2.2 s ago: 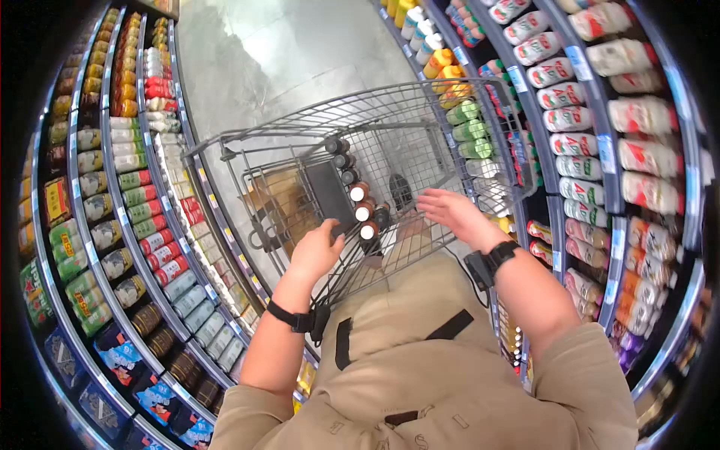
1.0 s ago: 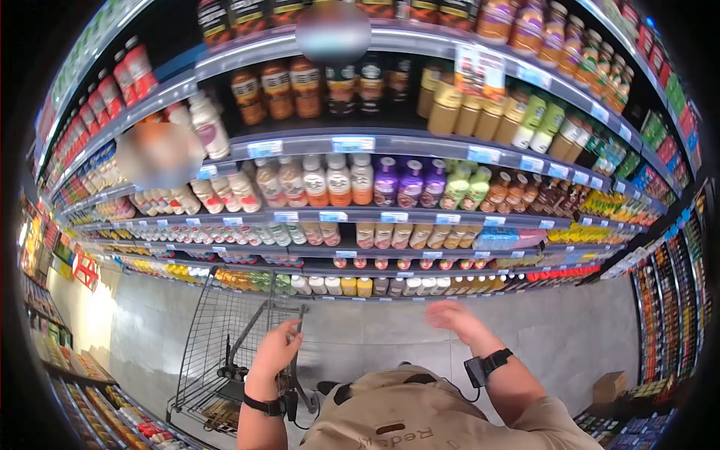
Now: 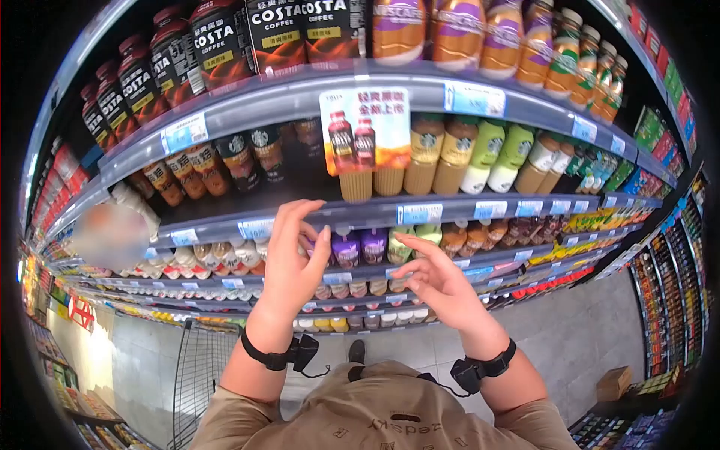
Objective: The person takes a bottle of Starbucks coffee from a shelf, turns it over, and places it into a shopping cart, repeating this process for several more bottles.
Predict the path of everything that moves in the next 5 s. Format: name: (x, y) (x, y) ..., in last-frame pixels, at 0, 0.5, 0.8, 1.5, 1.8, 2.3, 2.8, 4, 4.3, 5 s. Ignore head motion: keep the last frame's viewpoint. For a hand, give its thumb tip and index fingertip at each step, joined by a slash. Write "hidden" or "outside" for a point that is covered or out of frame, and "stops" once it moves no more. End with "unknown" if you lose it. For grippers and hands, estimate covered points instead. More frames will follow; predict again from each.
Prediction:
tan Starbucks coffee bottle with green cap: (357, 180) (351, 166) (350, 168) (347, 270) (343, 355) (258, 431) outside (233, 413) (240, 410) (222, 419)
left hand: (326, 235)/(320, 207) (360, 180)/(342, 139) (364, 187)/(348, 143) (349, 293)/(341, 254) (346, 366)/(337, 337) outside/(239, 425) outside (234, 413)/(232, 416) (245, 414)/(241, 416) (217, 429)/(218, 430)
right hand: (411, 288)/(400, 244) (378, 221)/(373, 193) (379, 226)/(374, 199) (364, 280)/(338, 244) (353, 348)/(331, 319) (296, 432)/(274, 413) outside/(195, 447) (239, 414)/(237, 409) (244, 414)/(246, 409) (232, 392)/(236, 388)

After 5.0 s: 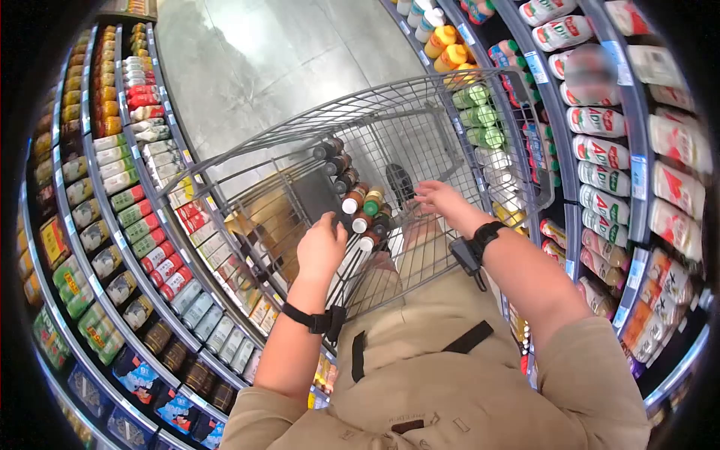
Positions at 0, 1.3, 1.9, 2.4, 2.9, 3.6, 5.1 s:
tan Starbucks coffee bottle with green cap: (634, 430) (634, 430) (634, 430) (634, 430) (634, 430) hidden outside
left hand: (340, 226)/(333, 218) (514, 355)/(521, 338) (572, 427)/(579, 422) outside/(614, 449) (630, 426)/(640, 428) (621, 436)/(635, 430) outside
right hand: (421, 197)/(419, 184) (524, 388)/(526, 379) (525, 427)/(532, 420) (573, 449)/(585, 445) (608, 445)/(625, 442) (611, 446)/(629, 442) outside

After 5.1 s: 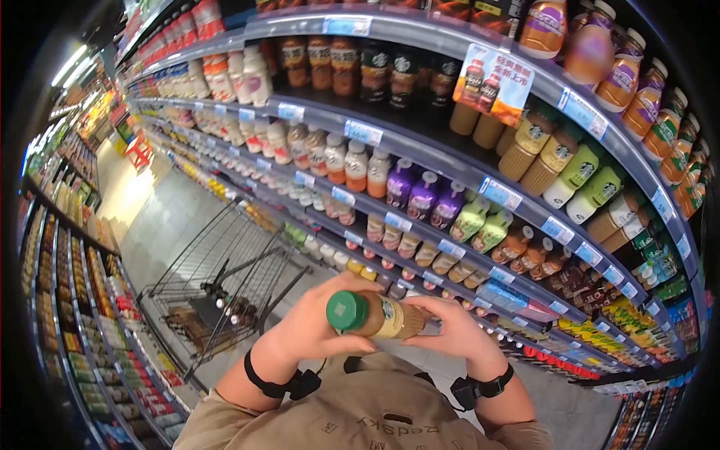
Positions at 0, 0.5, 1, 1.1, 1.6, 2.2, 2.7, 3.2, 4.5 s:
tan Starbucks coffee bottle with green cap: (377, 316) (272, 330) (158, 323) (153, 322) (175, 309) (211, 288) (222, 288) (225, 288) (218, 294)
left hand: (376, 354)/(375, 288) (249, 341)/(241, 308) (143, 324)/(140, 311) (138, 320)/(136, 311) (164, 308)/(163, 306) (204, 282)/(202, 286) (222, 290)/(215, 289) (225, 291)/(220, 291) (170, 306)/(170, 302)
right hand: (404, 344)/(400, 302) (328, 354)/(313, 324) (191, 331)/(186, 319) (184, 327)/(181, 318) (190, 304)/(193, 304) (222, 292)/(228, 290) (223, 295)/(229, 292) (225, 295)/(230, 290) (266, 287)/(264, 282)

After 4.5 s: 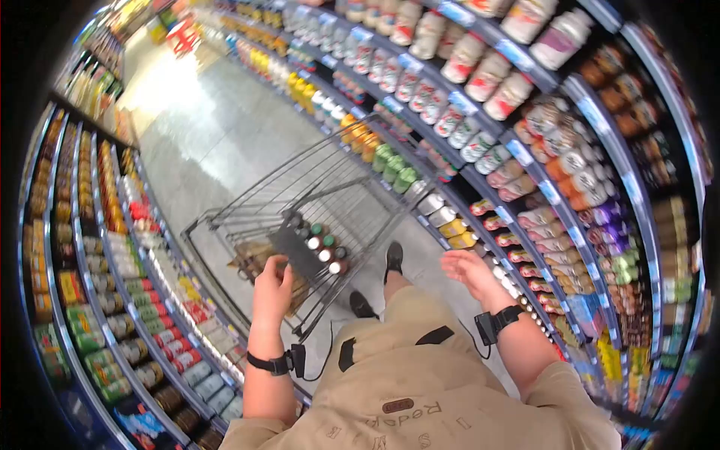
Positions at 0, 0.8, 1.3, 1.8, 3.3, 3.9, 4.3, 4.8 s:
tan Starbucks coffee bottle with green cap: (675, 257) (675, 257) (675, 257) (675, 257) (629, 317) (548, 348) (408, 353) (310, 291)
left hand: (289, 269)/(284, 261) (549, 285)/(550, 274) (634, 301)/(637, 294) (685, 267)/(691, 250) (647, 338)/(660, 323) (581, 362)/(585, 341) (403, 384)/(389, 347) (273, 308)/(265, 295)
right hand: (455, 263)/(445, 254) (559, 355)/(560, 344) (600, 360)/(603, 348) (675, 304)/(691, 284) (624, 330)/(637, 306) (557, 375)/(555, 353) (435, 370)/(410, 349) (339, 271)/(329, 268)

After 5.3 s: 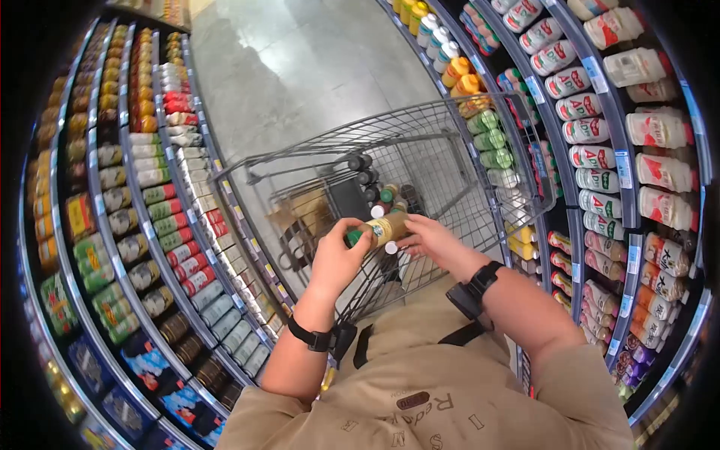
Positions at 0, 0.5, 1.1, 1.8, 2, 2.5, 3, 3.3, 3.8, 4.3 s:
tan Starbucks coffee bottle with green cap: (378, 231) (378, 176) stops
left hand: (368, 233)/(360, 230) (381, 176)/(366, 173) (388, 179)/(370, 177) (372, 185)/(362, 180) (360, 206)/(351, 198) (317, 311)/(315, 298) (435, 362)/(441, 350) (530, 389)/(540, 379) (587, 427)/(594, 423) (621, 444)/(629, 444)
right hand: (407, 220)/(398, 218) (387, 201)/(384, 180) (388, 197)/(389, 182) (400, 196)/(398, 184) (417, 207)/(410, 199) (486, 307)/(479, 294) (524, 383)/(523, 371) (531, 407)/(533, 398) (541, 436)/(546, 431) outside

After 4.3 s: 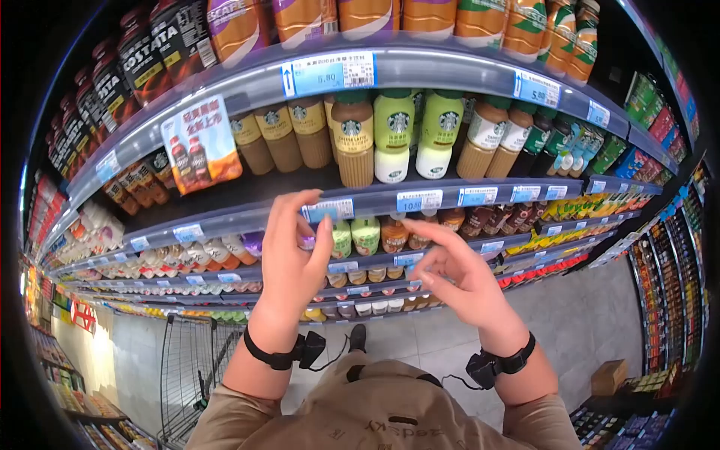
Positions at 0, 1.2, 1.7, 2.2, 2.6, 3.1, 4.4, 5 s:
tan Starbucks coffee bottle with green cap: (353, 139) (367, 165) (355, 262) (347, 414) outside outside (174, 406) (196, 398)
left hand: (327, 226)/(317, 197) (366, 189)/(346, 136) (369, 274)/(341, 238) (358, 426)/(333, 395) outside/(255, 446) outside (167, 409)/(166, 410) (194, 398)/(191, 398)
right hand: (421, 277)/(412, 229) (372, 182)/(368, 127) (376, 298)/(350, 269) (363, 432)/(331, 419) outside outside (180, 398)/(186, 398) (201, 395)/(204, 394)

